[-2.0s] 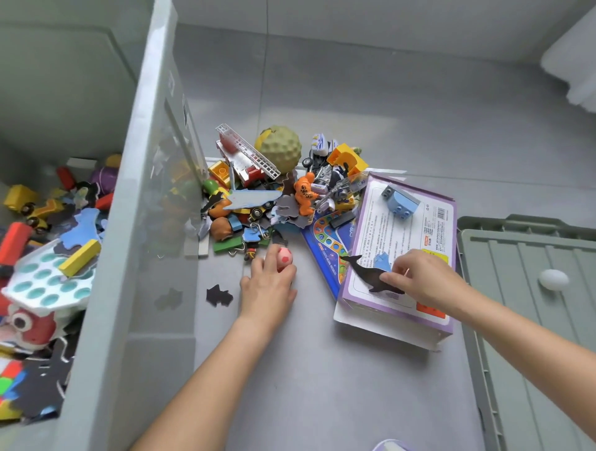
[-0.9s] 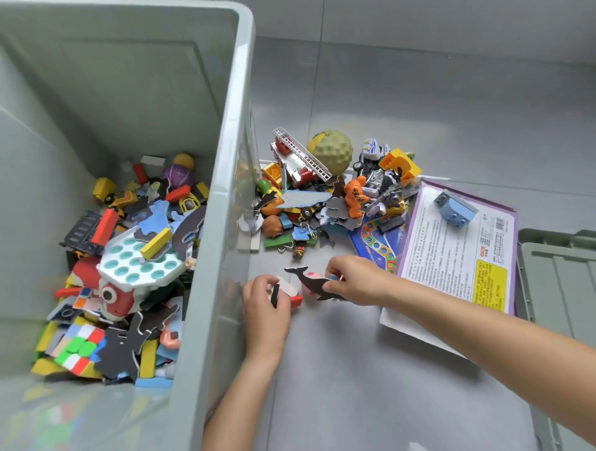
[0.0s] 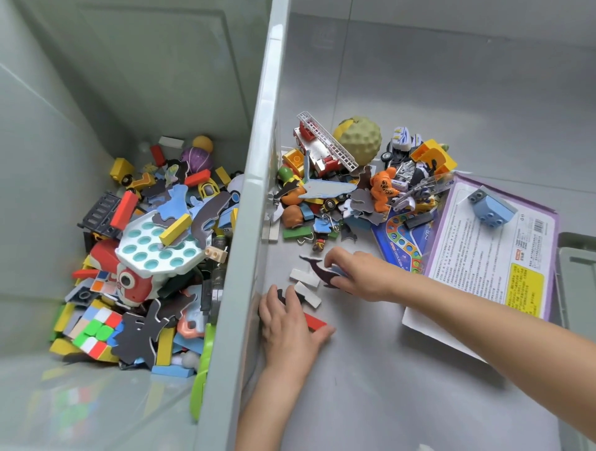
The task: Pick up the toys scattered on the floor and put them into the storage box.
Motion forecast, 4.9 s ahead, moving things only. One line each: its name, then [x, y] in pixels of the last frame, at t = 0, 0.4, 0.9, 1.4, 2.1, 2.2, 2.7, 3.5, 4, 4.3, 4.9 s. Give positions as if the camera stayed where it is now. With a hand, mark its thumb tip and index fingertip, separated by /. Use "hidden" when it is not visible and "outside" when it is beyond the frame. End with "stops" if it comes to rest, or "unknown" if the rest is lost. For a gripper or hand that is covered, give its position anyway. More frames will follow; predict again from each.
black whale cutout: [324, 272] [295, 273] [306, 283] [335, 286] [349, 296] [350, 297] [381, 255] [411, 197] [136, 250] hidden hidden
pink spotted ball: [319, 263] [316, 258] [322, 260] [350, 265] [360, 273] [360, 274] hidden hidden [199, 183] [197, 195] [193, 218]
red rectangular block: [314, 322] [319, 325] [321, 313] [311, 325] [300, 338] [307, 345] [329, 327] [433, 292] [107, 258] [112, 285] [124, 341]
small black fish cutout: [281, 297] hidden hidden hidden hidden hidden hidden [433, 326] hidden hidden hidden
white rectangular block: hidden hidden [306, 372] [306, 372] [306, 372] [314, 364] [345, 357] hidden hidden hidden hidden
pair of white blocks: [305, 285] [319, 293] [337, 301] [354, 310] [372, 319] [374, 320] [381, 287] [392, 229] hidden hidden hidden
left hand: [329, 319]/[290, 283] [329, 332]/[298, 306] [329, 340]/[307, 313] [311, 330]/[312, 298] [287, 351]/[305, 335] [300, 348]/[307, 339] [331, 341]/[337, 338] [456, 321]/[445, 292] [102, 250]/[42, 189] [230, 161]/[182, 50] [349, 244]/[326, 204]
right hand: [330, 277]/[328, 264] [299, 291]/[301, 262] [317, 292]/[311, 269] [351, 296]/[338, 280] [369, 305]/[353, 288] [369, 307]/[354, 289] [378, 276]/[368, 247] [389, 216]/[388, 192] [149, 227]/[92, 198] [199, 162]/[194, 109] [386, 219]/[387, 173]

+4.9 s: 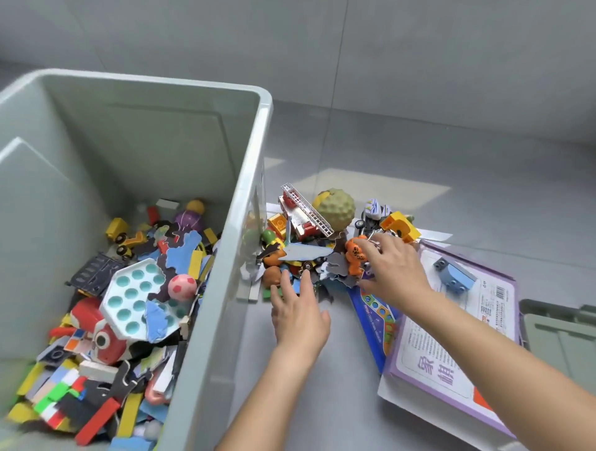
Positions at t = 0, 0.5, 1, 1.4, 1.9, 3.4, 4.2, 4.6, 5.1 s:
orange toy tiger: [356, 255] [345, 261] [329, 270] [205, 189] [196, 216] stops
beige studded brick: hidden hidden [325, 246] [157, 195] [151, 304] stops
long gray-blue shark cutout: [304, 252] [304, 252] [304, 252] [304, 252] [308, 264] [205, 212] stops
small yellow truck with blue cutout: hidden hidden hidden hidden hidden [328, 253] [321, 254] [178, 121] [204, 302]
left hand: [324, 306]/[303, 267] [322, 324]/[315, 283] [334, 324]/[297, 288] [239, 284]/[236, 239] [248, 299]/[199, 233] [230, 287]/[234, 199] [207, 275]/[225, 201] [53, 177]/[59, 184] [87, 186]/[93, 190]
right hand: [359, 283]/[359, 239] [352, 293]/[352, 280] [318, 248]/[322, 244] [109, 203]/[125, 173] [301, 273]/[307, 237] [304, 254]/[313, 221] [314, 250]/[314, 248] [126, 119]/[107, 109] [303, 194]/[312, 195]

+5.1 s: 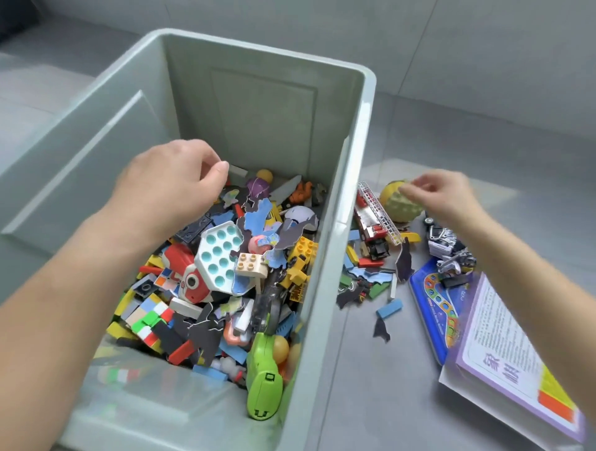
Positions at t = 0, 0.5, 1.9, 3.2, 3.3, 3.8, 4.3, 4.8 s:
green-yellow and brown toy figures: hidden hidden hidden [316, 117] [234, 175] [243, 258] stops
green rectangular block: [378, 289] [378, 289] [378, 289] [378, 289] [378, 289] [378, 289] [378, 289] [345, 328]
left hand: [225, 155]/[220, 159] [244, 179]/[236, 179] [227, 140]/[233, 131] [163, 115]/[169, 107] [142, 111]/[147, 101] [210, 124]/[209, 111] [227, 142]/[226, 126] [230, 144]/[229, 127]
right hand: [396, 183]/[402, 185] [378, 307]/[360, 281] [341, 259]/[350, 231] [300, 150]/[309, 115] [242, 209]/[227, 177] [369, 169]/[372, 168] [350, 284]/[349, 270] [360, 310]/[357, 296]

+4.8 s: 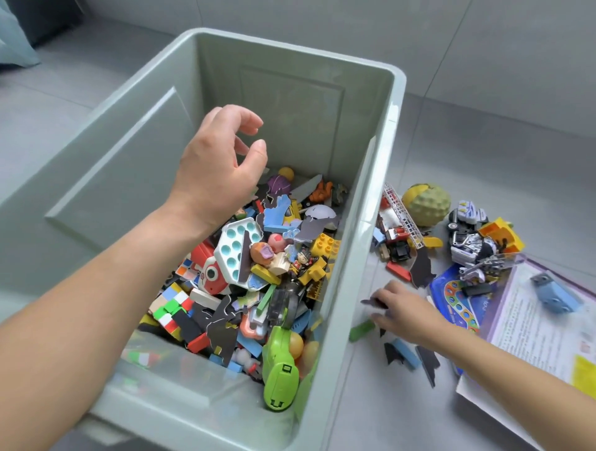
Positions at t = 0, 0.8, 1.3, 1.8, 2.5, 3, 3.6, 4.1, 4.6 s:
green rectangular block: [361, 329] [393, 339] [380, 347] [467, 145] [250, 273] stops
blue rectangular block: [406, 352] [406, 352] [406, 352] [406, 352] [406, 352] [410, 341] [413, 330] [407, 339] [410, 327]
dark animal cutouts with key ring: [428, 363] [428, 363] [428, 363] [428, 363] [422, 341] [417, 328] [420, 355] [416, 350] [428, 344]
left hand: [259, 139]/[259, 123] [264, 146]/[267, 134] [265, 147]/[273, 136] [259, 136]/[266, 128] [239, 121]/[244, 115] [243, 125]/[252, 121] [246, 129]/[256, 128] [245, 126]/[257, 127] [248, 125]/[263, 129]
right hand: [377, 313]/[374, 298] [398, 358]/[386, 316] [391, 343]/[389, 331] [428, 147]/[427, 145] [395, 370]/[423, 331] [428, 354]/[419, 342] [431, 327]/[426, 319] [407, 362]/[426, 346] [415, 333]/[433, 335]

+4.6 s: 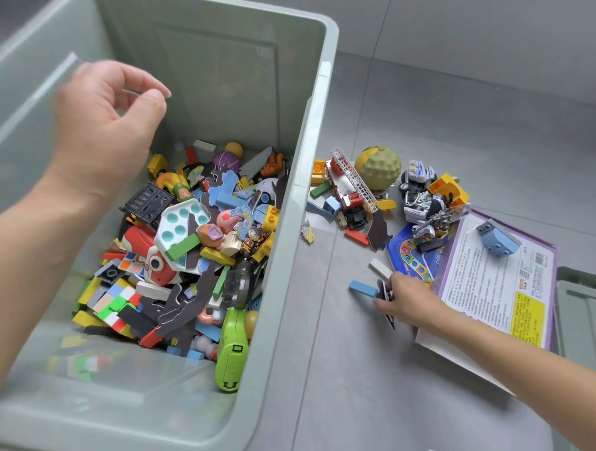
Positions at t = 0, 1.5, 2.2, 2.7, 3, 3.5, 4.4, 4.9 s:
blue rectangular block: [364, 289] [352, 284] [287, 45] hidden hidden hidden hidden hidden
dark animal cutouts with key ring: [387, 302] hidden [355, 51] [211, 300] stops
white rectangular block: [381, 269] [381, 269] [381, 269] [381, 269] [374, 266] [340, 262] [223, 248] [223, 248]
red fire truck with ladder: [351, 188] [351, 188] [351, 188] [351, 188] [351, 188] [351, 188] [351, 188] [343, 171]
left hand: [154, 87]/[172, 90] [157, 89]/[170, 91] [124, 75]/[132, 73] [257, 171]/[246, 125] [281, 211]/[283, 150] [234, 165]/[233, 152] [136, 63]/[189, 78] unknown
right hand: [375, 294]/[392, 293] [365, 275]/[370, 266] [313, 67]/[322, 64] [334, 92]/[339, 94] [378, 286]/[383, 276] [399, 301]/[386, 271] [341, 96]/[346, 105] [325, 213]/[337, 170]

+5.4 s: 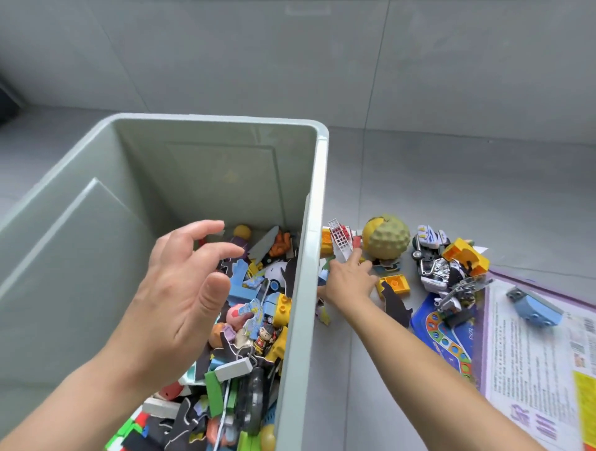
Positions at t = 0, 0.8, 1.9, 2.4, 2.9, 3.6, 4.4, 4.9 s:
red fire truck with ladder: [342, 243] [398, 203] [233, 315] stops
yellow block with black cutout: hidden [346, 276] [346, 276] [349, 279] [348, 304] [346, 343] [220, 264] hidden
green rectangular block: [328, 270] [328, 270] [328, 270] [320, 278] [323, 297] [333, 330] stops
green rectangular block: hidden [348, 292] [348, 292] hidden hidden hidden [218, 342] [190, 323]
left hand: [222, 269]/[252, 248] [150, 230]/[200, 221] [188, 235]/[212, 209] unknown
right hand: [312, 288]/[334, 273] [365, 249]/[371, 235] [333, 331]/[341, 265] [318, 314]/[322, 276] [311, 316]/[338, 284] [352, 343]/[364, 342] [144, 292]/[171, 290] [326, 173]/[326, 163]

